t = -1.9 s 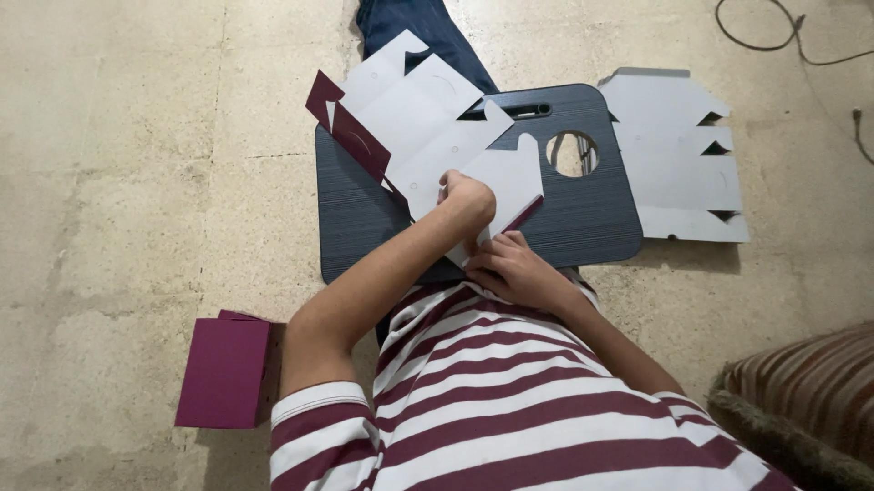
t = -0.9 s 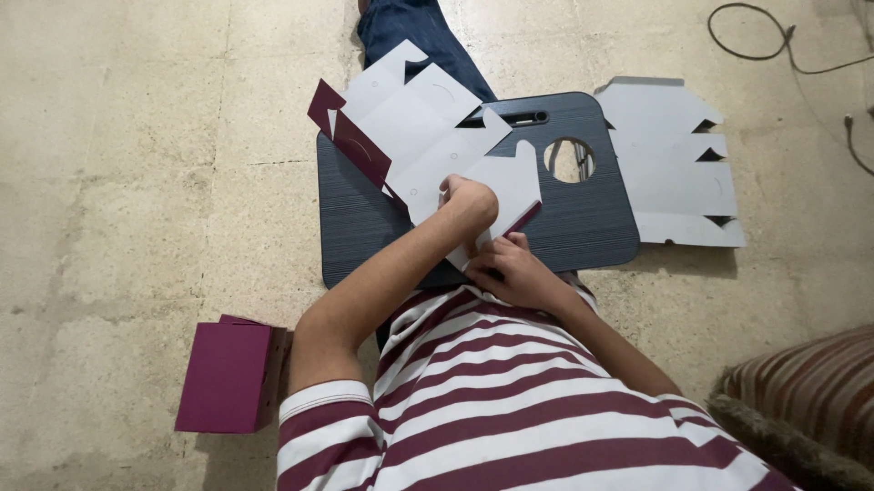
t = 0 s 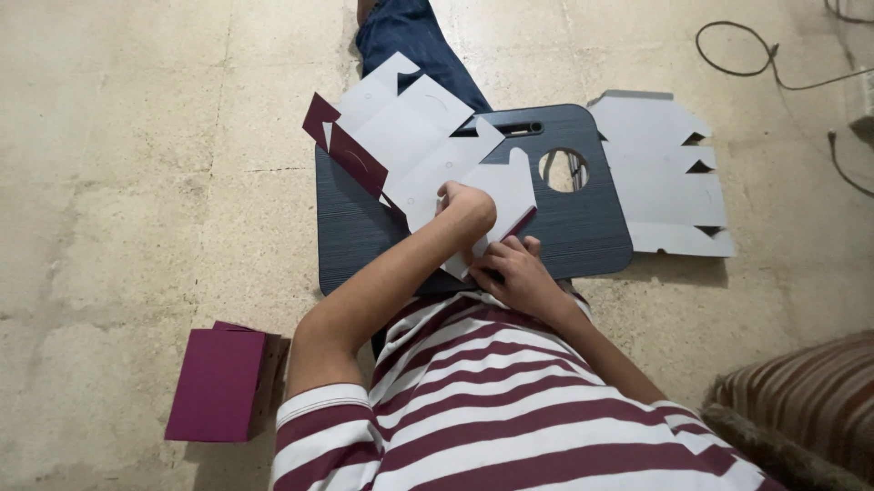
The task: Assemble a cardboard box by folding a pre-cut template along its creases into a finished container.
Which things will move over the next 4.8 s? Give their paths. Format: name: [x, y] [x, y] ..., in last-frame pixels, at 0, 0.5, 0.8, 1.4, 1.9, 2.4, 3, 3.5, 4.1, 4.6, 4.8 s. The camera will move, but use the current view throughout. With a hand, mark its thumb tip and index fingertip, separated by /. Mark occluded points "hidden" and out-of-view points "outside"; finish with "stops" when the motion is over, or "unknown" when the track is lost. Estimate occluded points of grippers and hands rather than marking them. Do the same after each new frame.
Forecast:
maroon and white cardboard box template: [421, 157] [420, 159] [422, 159] [421, 159] [422, 160] [442, 154] [469, 152] [481, 153] [498, 176] [506, 184] [508, 189]
left hand: [465, 244]/[455, 234] [462, 266]/[452, 231] [465, 268]/[447, 234] [462, 268]/[449, 235] [464, 268]/[456, 232] [453, 267]/[469, 218] [458, 210]/[458, 190] [482, 225]/[493, 184] [451, 234]/[480, 213] [453, 240]/[477, 225] [450, 237]/[477, 210]
right hand: [472, 275]/[476, 270] [491, 257]/[493, 254] [498, 249]/[501, 247] [523, 221]/[526, 222] [531, 212]/[534, 211] [520, 216]/[526, 220] [474, 284]/[465, 262] [476, 284]/[479, 273] [476, 270]/[459, 248] [468, 257]/[455, 249] [465, 237]/[457, 233]

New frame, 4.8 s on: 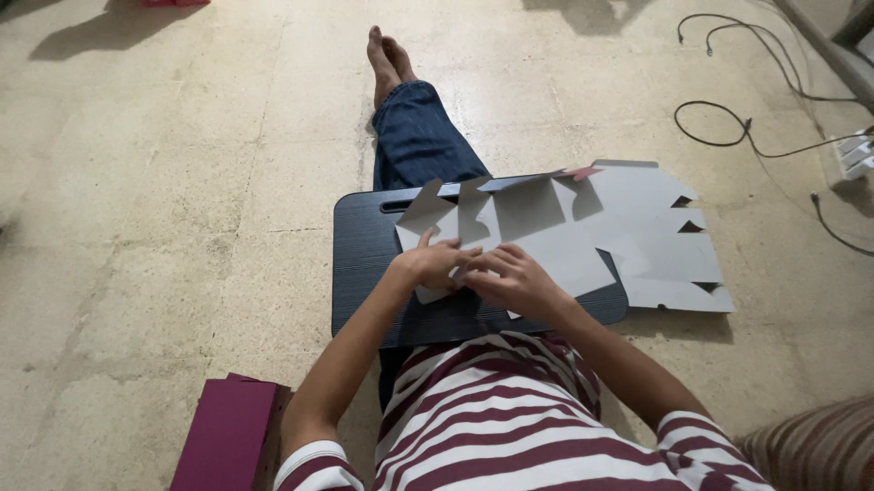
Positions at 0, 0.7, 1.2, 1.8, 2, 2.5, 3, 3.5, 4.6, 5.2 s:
maroon and white cardboard box template: [508, 241] [507, 245] [512, 243] [506, 228] [501, 222] [499, 220] [480, 220] [479, 215] [476, 252] [472, 267]
left hand: [456, 287]/[481, 262] [469, 241]/[481, 231] [465, 266]/[470, 232] [479, 264]/[479, 258] [483, 268]/[483, 261] [484, 296]/[484, 275] [488, 285]/[479, 268] [487, 281]/[481, 262] [435, 272]/[439, 262] [410, 310]/[426, 280]
right hand: [469, 283]/[462, 280] [460, 298]/[462, 289] [469, 293]/[472, 282] [490, 283]/[491, 275] [493, 284]/[498, 275] [503, 283]/[512, 277] [486, 310]/[489, 305] [490, 290]/[493, 287] [478, 312]/[465, 299] [492, 332]/[482, 301]

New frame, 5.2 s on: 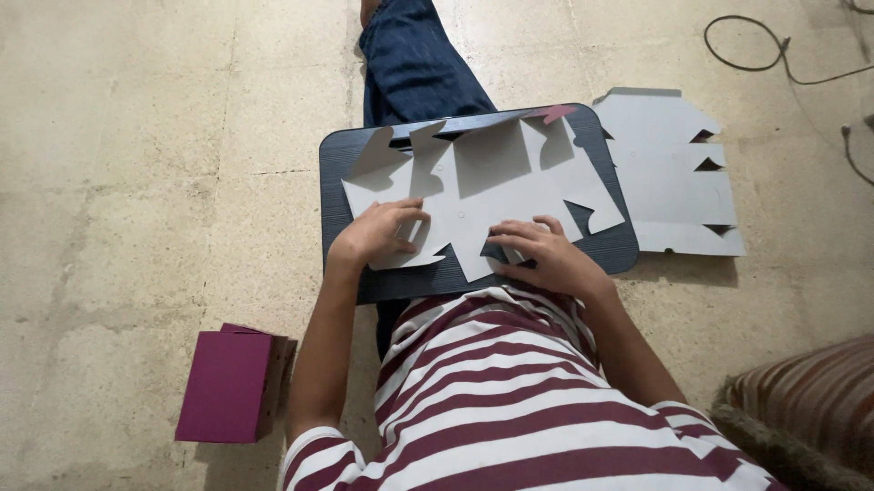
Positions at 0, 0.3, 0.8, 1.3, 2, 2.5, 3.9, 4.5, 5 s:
left hand: [412, 251]/[429, 218] [412, 254]/[429, 224] [462, 219]/[441, 206] [459, 220]/[446, 200] [460, 220]/[447, 200] [459, 219]/[447, 201] [458, 219]/[448, 201] [430, 224]/[427, 208] [446, 208]/[434, 202]
right hand: [499, 273]/[489, 240] [499, 234]/[495, 221] [481, 227]/[474, 212] [463, 252]/[466, 244] [454, 251]/[462, 250] [462, 242]/[470, 240] [497, 235]/[501, 236] [500, 250]/[483, 237] [506, 264]/[490, 243]

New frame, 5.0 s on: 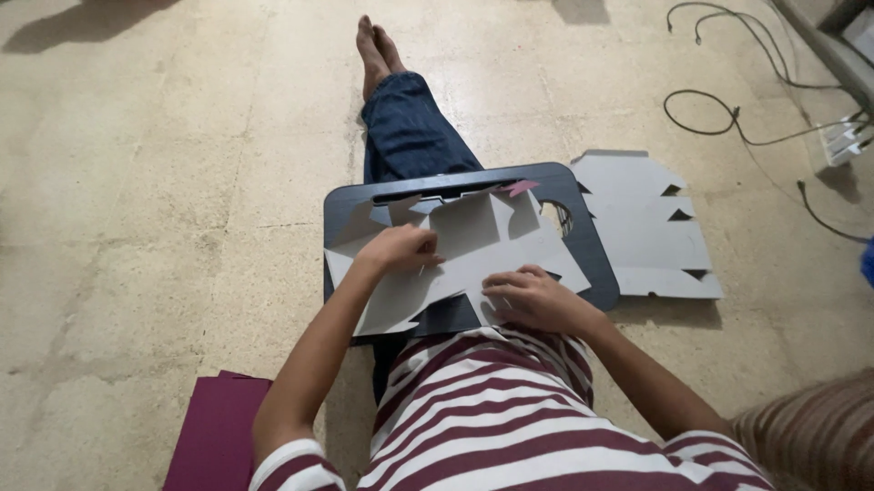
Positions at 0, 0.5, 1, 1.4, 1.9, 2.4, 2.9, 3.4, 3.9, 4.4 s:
maroon and white cardboard box template: [457, 262] [458, 262] [464, 265] [463, 266] [460, 266] [459, 265] [458, 264] [458, 266] [442, 268] [419, 273]
left hand: [439, 262]/[428, 257] [461, 268]/[454, 254] [479, 254]/[473, 253] [475, 266]/[475, 248] [478, 269]/[476, 250] [476, 271]/[474, 250] [476, 272]/[475, 250] [474, 272]/[474, 248] [458, 247]/[451, 246] [451, 273]/[449, 254]
right hand: [496, 313]/[481, 294] [497, 330]/[475, 297] [487, 269]/[490, 252] [477, 293]/[480, 285] [477, 305]/[481, 300] [493, 298]/[503, 292] [519, 295]/[526, 289] [547, 288]/[555, 286] [530, 300]/[525, 285] [515, 322]/[505, 295]

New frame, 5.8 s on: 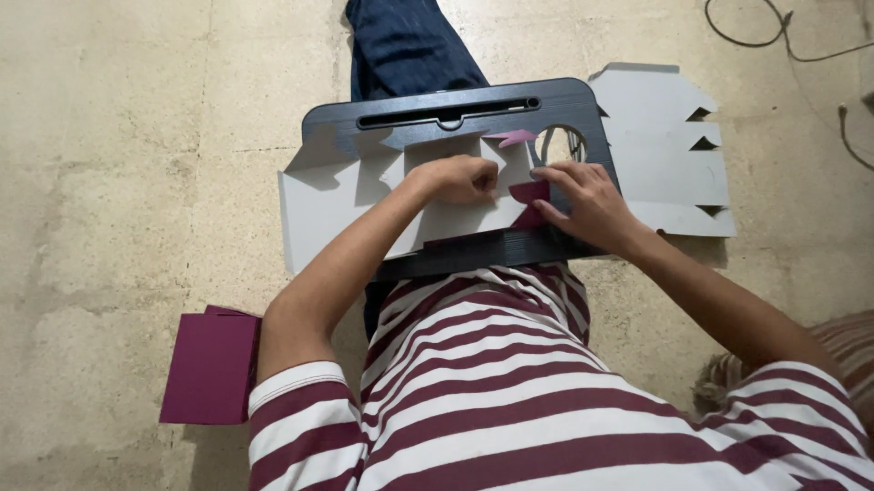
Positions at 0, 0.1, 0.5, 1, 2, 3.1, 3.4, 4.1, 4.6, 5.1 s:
left hand: [494, 199]/[487, 192] [503, 174]/[491, 189] [506, 198]/[490, 189] [512, 188]/[496, 182] [513, 191]/[496, 184] [517, 186]/[497, 185] [539, 194]/[511, 190] [547, 400]/[587, 320] [530, 308]/[521, 256] [463, 232]/[458, 215]
right hand: [531, 205]/[531, 170] [531, 205]/[528, 169] [530, 216]/[519, 213] [521, 228]/[518, 221] [533, 224]/[544, 218] [566, 217]/[572, 210] [561, 213]/[567, 208] [554, 206]/[560, 202] [556, 204]/[559, 192] [558, 214]/[536, 215]

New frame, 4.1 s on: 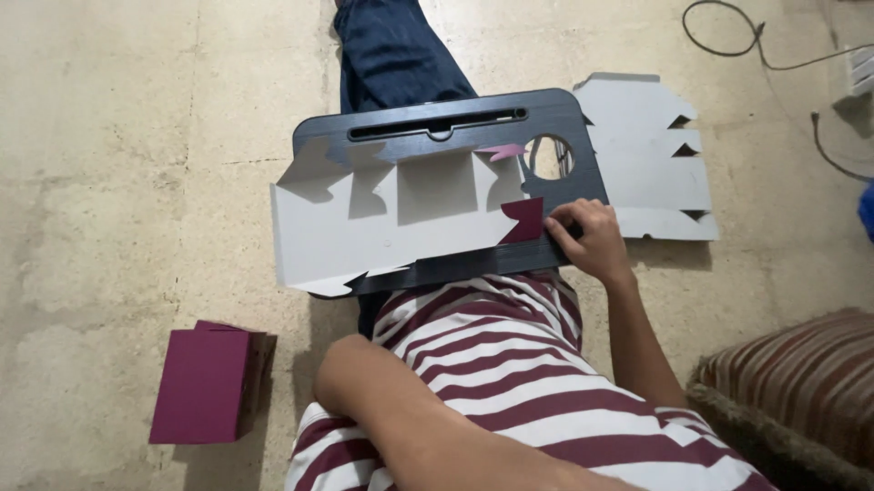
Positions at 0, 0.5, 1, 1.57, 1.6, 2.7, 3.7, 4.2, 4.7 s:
maroon and white cardboard box template: [407, 221] [407, 221] [409, 226] [408, 210] [406, 207] [420, 221] [403, 220] [384, 188] [397, 189]
left hand: [545, 436]/[583, 353] [525, 336]/[515, 283] [456, 251]/[450, 234] [450, 238]/[442, 238] [450, 233]/[440, 233] [443, 186]/[463, 173] [463, 202]/[471, 174] [442, 150]/[458, 163] [381, 139]/[414, 136]
right hand: [545, 223]/[551, 219] [547, 221]/[550, 209] [549, 232]/[528, 232] [561, 228]/[542, 222] [563, 223]/[545, 215] [501, 164]/[512, 128] [496, 198]/[484, 182] [511, 199]/[514, 205] [511, 212]/[513, 214]

